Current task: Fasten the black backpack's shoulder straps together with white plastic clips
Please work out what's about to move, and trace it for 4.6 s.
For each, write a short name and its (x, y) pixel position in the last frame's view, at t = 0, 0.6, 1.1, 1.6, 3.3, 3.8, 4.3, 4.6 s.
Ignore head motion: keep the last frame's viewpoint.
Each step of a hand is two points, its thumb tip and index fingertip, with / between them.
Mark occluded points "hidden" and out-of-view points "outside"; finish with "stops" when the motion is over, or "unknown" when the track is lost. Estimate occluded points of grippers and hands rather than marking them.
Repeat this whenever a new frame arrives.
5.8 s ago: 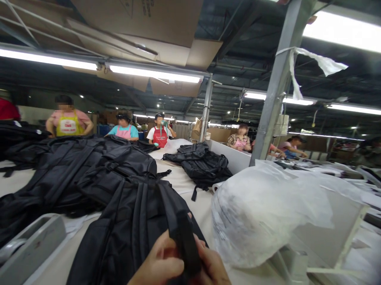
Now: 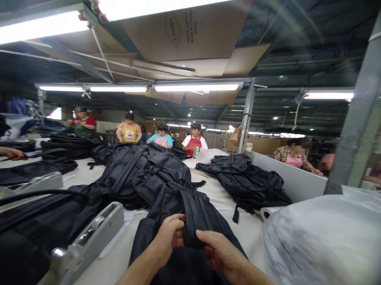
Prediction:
black backpack with shoulder straps: (190, 230) (184, 225) (187, 231) (189, 231) (183, 236) (184, 235) (185, 226) (187, 224)
left hand: (187, 226)/(190, 220) (185, 242)/(185, 229) (162, 223)/(165, 229) (175, 223)/(180, 215) (186, 234)/(180, 234) (181, 219)/(181, 230) (186, 229)/(188, 229) (185, 228)/(189, 229)
right hand: (194, 231)/(195, 238) (184, 220)/(184, 229) (190, 226)/(185, 233) (188, 223)/(181, 228) (183, 214)/(181, 221) (187, 216)/(187, 221) (196, 214)/(190, 222) (192, 229)/(192, 226)

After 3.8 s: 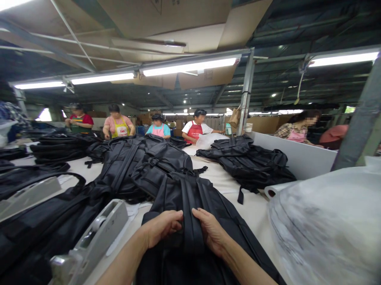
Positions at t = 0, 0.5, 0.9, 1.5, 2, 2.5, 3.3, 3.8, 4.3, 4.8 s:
black backpack with shoulder straps: (190, 228) (190, 218) (192, 216) (199, 217) (199, 219) (198, 220) (192, 217) (192, 220) (197, 219) (192, 213)
left hand: (185, 213)/(187, 223) (191, 223)/(194, 220) (191, 220)/(195, 220) (202, 218)/(201, 220) (202, 228)/(198, 230) (189, 234)/(190, 226) (192, 204)/(184, 206) (192, 219)/(189, 221) (186, 210)/(188, 217) (181, 218)/(180, 214)
right hand: (191, 209)/(191, 212) (201, 205)/(195, 213) (198, 221)/(198, 217) (198, 220)/(201, 221) (198, 226)/(193, 220) (198, 228)/(198, 216) (201, 216)/(192, 228) (196, 219)/(187, 232) (201, 213)/(187, 223) (195, 247)/(183, 240)

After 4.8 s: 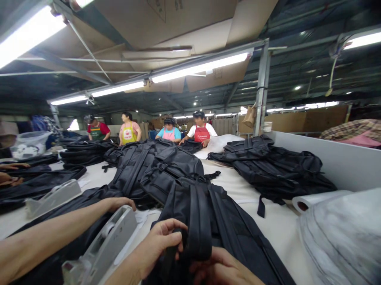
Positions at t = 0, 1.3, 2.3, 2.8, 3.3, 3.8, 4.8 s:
black backpack with shoulder straps: (199, 228) (200, 251) (197, 255) (191, 267) (197, 261) (194, 243) (176, 241)
left hand: (185, 234)/(186, 228) (199, 260)/(203, 234) outside/(196, 278) outside/(189, 284) outside (193, 229)/(187, 231) (164, 239)/(172, 240)
right hand: (201, 271)/(188, 260) (211, 240)/(176, 273) (199, 235)/(182, 251) (194, 252)/(179, 274) (204, 234)/(174, 257) (211, 234)/(188, 265) (210, 214)/(180, 235)

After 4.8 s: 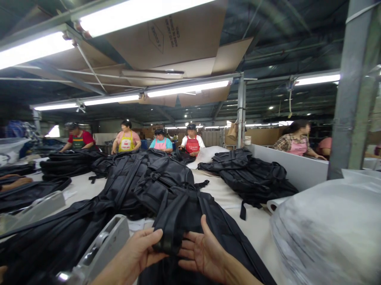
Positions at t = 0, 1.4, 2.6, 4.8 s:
black backpack with shoulder straps: (174, 231) (183, 233) (182, 227) hidden
left hand: (166, 228)/(171, 232) (185, 243)/(185, 240) (182, 236)/(178, 241) unknown
right hand: (200, 213)/(176, 233) (191, 217)/(180, 227) (181, 229)/(182, 228) (133, 231)/(136, 232)

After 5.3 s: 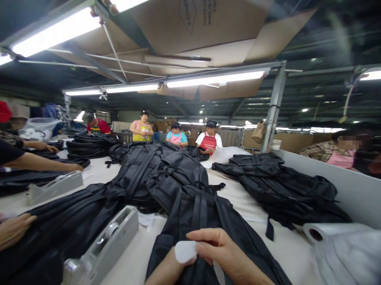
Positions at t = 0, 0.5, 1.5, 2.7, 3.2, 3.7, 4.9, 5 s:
black backpack with shoulder straps: (200, 226) (199, 240) (196, 239) (197, 240) (197, 239) (200, 237) (192, 236) (193, 237)
white plastic strap clip: (199, 253) (244, 253) (211, 255) (186, 230) (196, 226) (193, 229) (183, 228) (183, 228)
left hand: (200, 258)/(202, 253) (199, 235)/(198, 244) (196, 239)/(184, 230) (200, 241)/(198, 235) (199, 240)/(197, 231) (195, 243)/(196, 235) (179, 241)/(186, 221) (180, 242)/(189, 222)
right hand: (193, 247)/(188, 240) (238, 247)/(235, 245) (205, 250)/(203, 240) (202, 245)/(201, 241) (220, 233)/(214, 229) (203, 237)/(202, 239) (181, 225)/(186, 227) (183, 226)/(188, 224)

